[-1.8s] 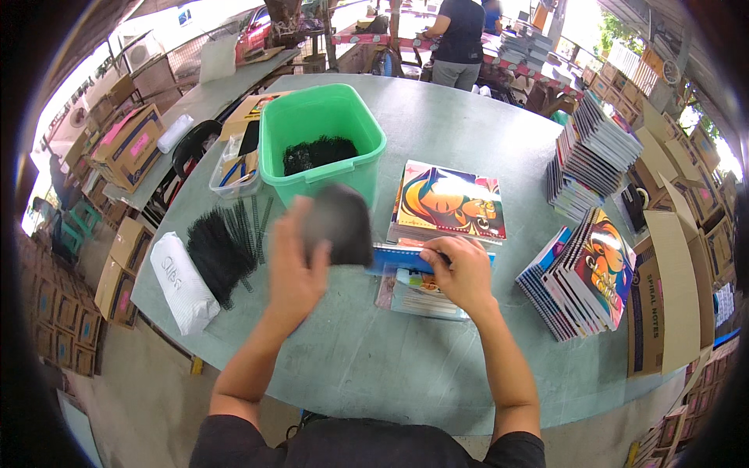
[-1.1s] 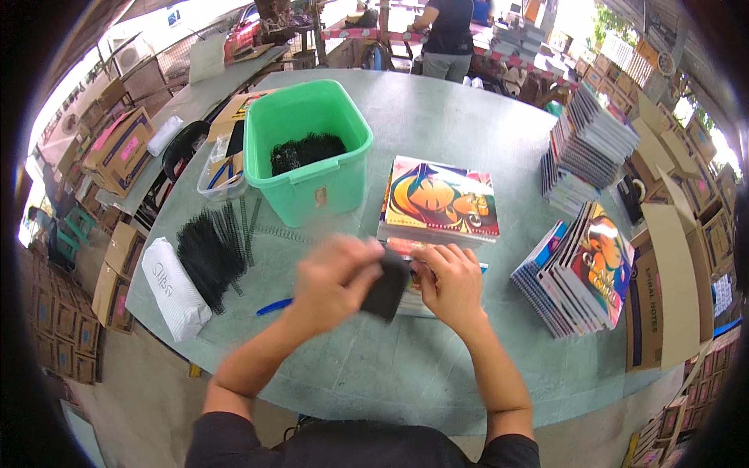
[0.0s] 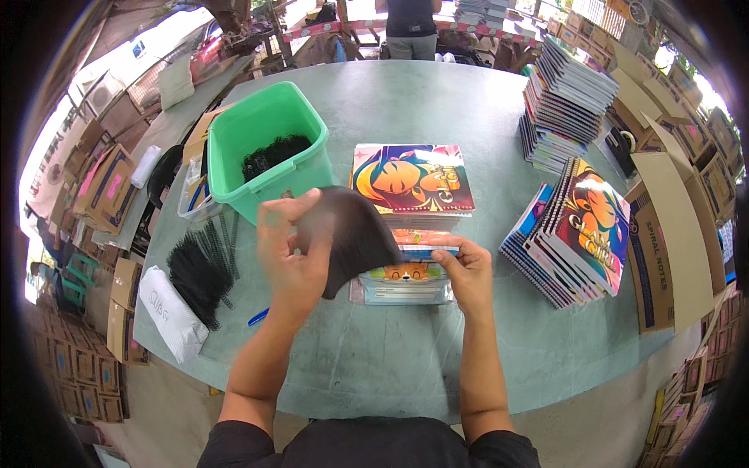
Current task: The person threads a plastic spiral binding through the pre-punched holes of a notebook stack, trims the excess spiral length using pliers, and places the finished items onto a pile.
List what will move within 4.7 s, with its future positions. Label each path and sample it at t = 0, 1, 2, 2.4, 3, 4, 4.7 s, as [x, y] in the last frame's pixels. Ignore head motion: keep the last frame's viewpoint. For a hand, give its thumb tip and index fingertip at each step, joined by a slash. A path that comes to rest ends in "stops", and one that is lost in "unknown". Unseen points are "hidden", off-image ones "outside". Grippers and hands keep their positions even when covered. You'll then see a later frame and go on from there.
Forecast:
black rubber pad: [351, 238] [419, 346] [401, 342] stops
blue-handled pliers: [259, 317] [259, 317] [259, 317] [283, 312] [282, 268] [282, 264] [318, 293]
colorful notebook with blue back: [410, 249] [386, 260] [387, 242] [377, 239] [368, 255] [363, 247] [594, 222]
black spiral coil: hidden [355, 257] [373, 232] [367, 219] [360, 239] [360, 229] [568, 198]
left hand: [334, 219]/[321, 196] [419, 328]/[426, 313] [406, 286]/[403, 264] [290, 321]/[289, 301] [318, 263]/[315, 255] [316, 263]/[310, 257] [327, 297]/[325, 282]
right hand: [431, 253]/[430, 242] [423, 258]/[416, 251] [448, 258]/[450, 238] [365, 232]/[361, 213] [321, 245]/[300, 237] [277, 186]/[274, 141] [629, 237]/[623, 220]

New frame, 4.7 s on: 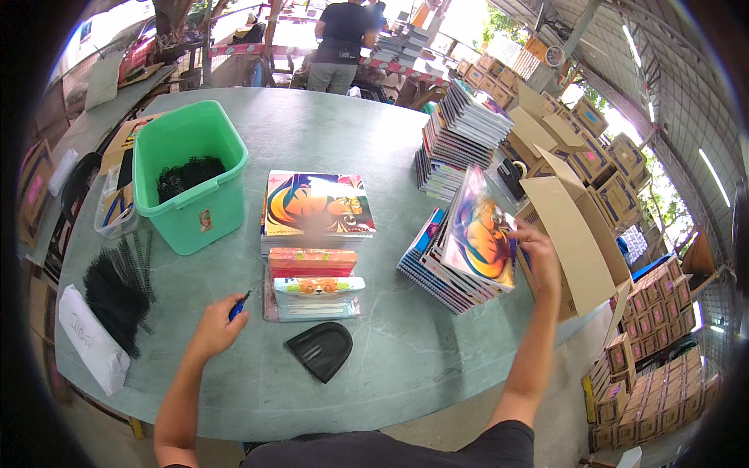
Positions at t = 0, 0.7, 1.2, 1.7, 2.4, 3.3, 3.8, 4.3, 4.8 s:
blue-handled pliers: [238, 308] [231, 302] [225, 308] [209, 302] [200, 316] stops
colorful notebook with blue back: hidden hidden hidden [314, 210] [317, 269] [320, 271] [307, 260] [311, 265] [310, 255]
colorful notebook with blue back: [317, 204] [317, 204] [318, 202] [315, 201] [315, 260] [324, 267] [302, 243] [308, 243] [308, 243]
black spiral coil: hidden hidden hidden hidden hidden [108, 280] [205, 277] [216, 267] [237, 287]
left hand: [244, 314]/[239, 300] [235, 312]/[226, 292] [236, 314]/[224, 295] [242, 296]/[222, 270] [265, 270]/[261, 246] [113, 275]/[109, 277] [222, 272]/[219, 259] [235, 263]/[234, 262] [246, 284]/[244, 267]
right hand: [516, 241]/[509, 228] [513, 241]/[512, 219] [277, 240]/[262, 215] [310, 227]/[301, 209] [369, 246]/[365, 243] [264, 290]/[249, 274] [276, 282]/[257, 270] [284, 280]/[264, 258] [255, 270]/[265, 252]

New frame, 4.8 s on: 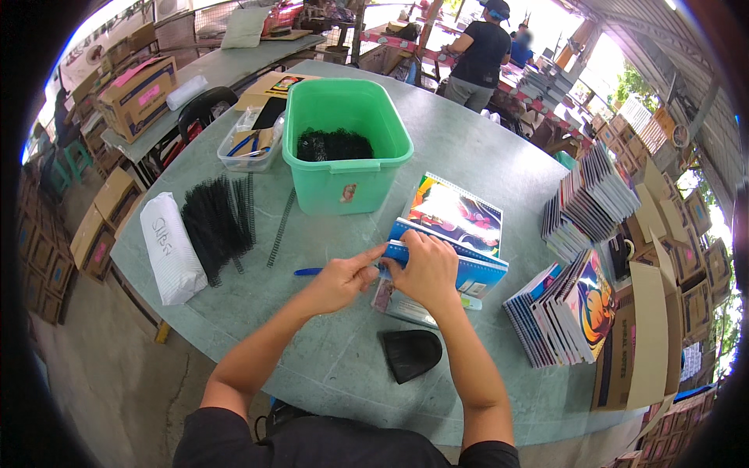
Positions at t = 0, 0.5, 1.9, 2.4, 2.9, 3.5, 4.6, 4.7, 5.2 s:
black rubber pad: [412, 353] [412, 353] [412, 353] [412, 353] [412, 353] [412, 353] [392, 280] [375, 265] [390, 274]
black spiral coil: [365, 268] [382, 251] [362, 251] [370, 268] [378, 253] [378, 248] [363, 237] [398, 251] [410, 256]
left hand: [377, 269]/[379, 253] [385, 254]/[377, 243] [371, 257]/[368, 244] [377, 263]/[372, 243] [383, 260]/[374, 248] [386, 248]/[378, 244] [372, 267]/[381, 251] [368, 264]/[377, 250] [372, 258]/[380, 242]
right hand: [389, 259]/[406, 248] [398, 259]/[398, 248] [393, 259]/[398, 245] [398, 264]/[400, 252] [394, 259]/[397, 246] [394, 257]/[397, 246] [433, 264]/[436, 259] [429, 264]/[432, 259] [422, 265]/[424, 260]

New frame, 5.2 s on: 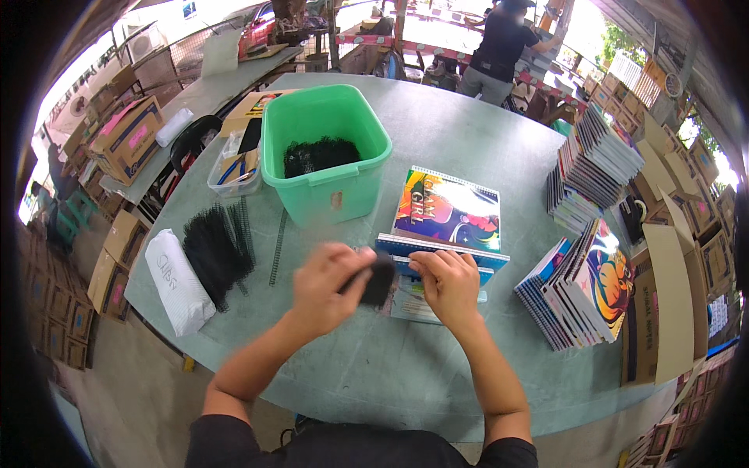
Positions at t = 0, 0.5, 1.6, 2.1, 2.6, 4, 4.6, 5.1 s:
black rubber pad: [373, 281] [388, 305] [431, 277] [453, 286] [440, 356] [424, 352] stops
blue-handled pliers: [306, 286] [306, 286] [306, 286] [306, 286] [306, 286] [351, 262] [347, 265] [310, 287]
colorful notebook with blue back: [435, 266] [435, 271] [470, 273] [447, 269] [440, 274] [410, 282] [414, 280] [410, 271]
black spiral coil: [396, 259] [369, 252] [348, 238] [372, 250] [405, 263] [401, 251] [439, 268] [413, 249]
left hand: [358, 266]/[360, 249] [379, 272]/[389, 255] [423, 277]/[433, 262] [444, 283]/[456, 266] [441, 334]/[455, 325] [355, 278]/[362, 272] [360, 275]/[355, 274] [325, 296]/[314, 276]
right hand: [414, 264]/[416, 258] [444, 273]/[447, 263] [461, 273]/[460, 266] [492, 267]/[460, 264] [464, 275]/[455, 267] [375, 254]/[356, 236] [374, 249]/[374, 235] [413, 277]/[415, 235]

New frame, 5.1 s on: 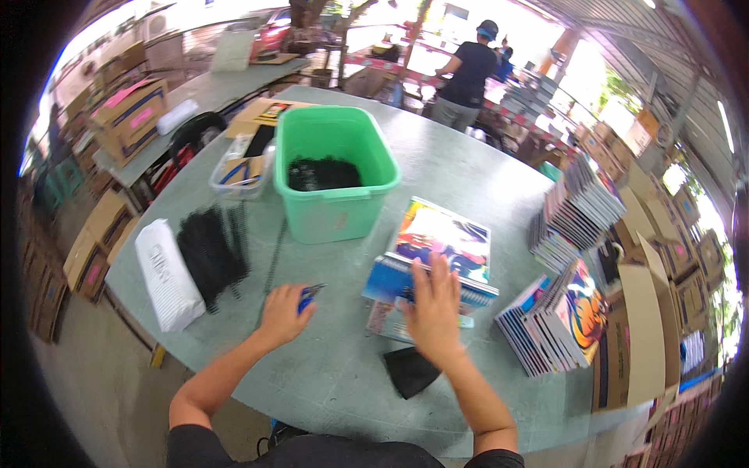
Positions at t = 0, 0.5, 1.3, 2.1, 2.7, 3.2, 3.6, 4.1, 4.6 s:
colorful notebook with blue back: [415, 289] [628, 255] [583, 300] stops
colorful notebook with blue back: [456, 284] [456, 284] [456, 284] [438, 290] [450, 292] [457, 299] [448, 286] [449, 294] [444, 292]
black spiral coil: [410, 271] [641, 260] [557, 275] hidden hidden hidden hidden hidden hidden
black spiral coil: [274, 263] [274, 263] [261, 249] [275, 276] [294, 309] [285, 314] [279, 317] [383, 273] [336, 321]
left hand: [316, 310]/[306, 289] [285, 285]/[280, 274] [248, 271]/[242, 267] [345, 298]/[359, 262] [376, 277]/[372, 265] [365, 257]/[363, 253] [356, 300]/[361, 278] [384, 279]/[379, 281] [374, 261]/[371, 277]
right hand: [406, 298]/[414, 258] [634, 236]/[648, 223] [577, 289]/[575, 273] [395, 276]/[402, 260] [388, 273]/[400, 266] [414, 304]/[422, 275] [378, 275]/[395, 268] [397, 279]/[395, 268] [394, 282]/[387, 267]

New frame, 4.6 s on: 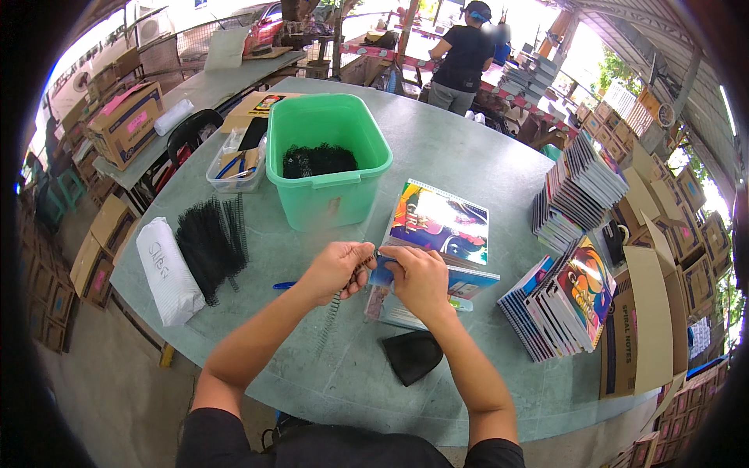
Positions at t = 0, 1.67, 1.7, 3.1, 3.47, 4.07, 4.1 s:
black rubber pad: [413, 356] [413, 356] [413, 356] [389, 255] [390, 326] [405, 283] [399, 266]
colorful notebook with blue back: [441, 276] [443, 273] [442, 272] [424, 283] stops
black spiral coil: [334, 308] [347, 249] [347, 248] [289, 234] [327, 252] hidden hidden
left hand: [371, 246]/[369, 262] [387, 293]/[385, 278] [395, 315]/[394, 298] [376, 258]/[386, 241] [382, 313]/[394, 295] [386, 276]/[398, 259] [386, 278]/[398, 261]
right hand: [393, 267]/[385, 251] [387, 261]/[385, 247] [386, 260]/[384, 245] [426, 278]/[429, 271] [410, 274]/[417, 266] [438, 277]/[441, 271] [439, 278]/[442, 272]

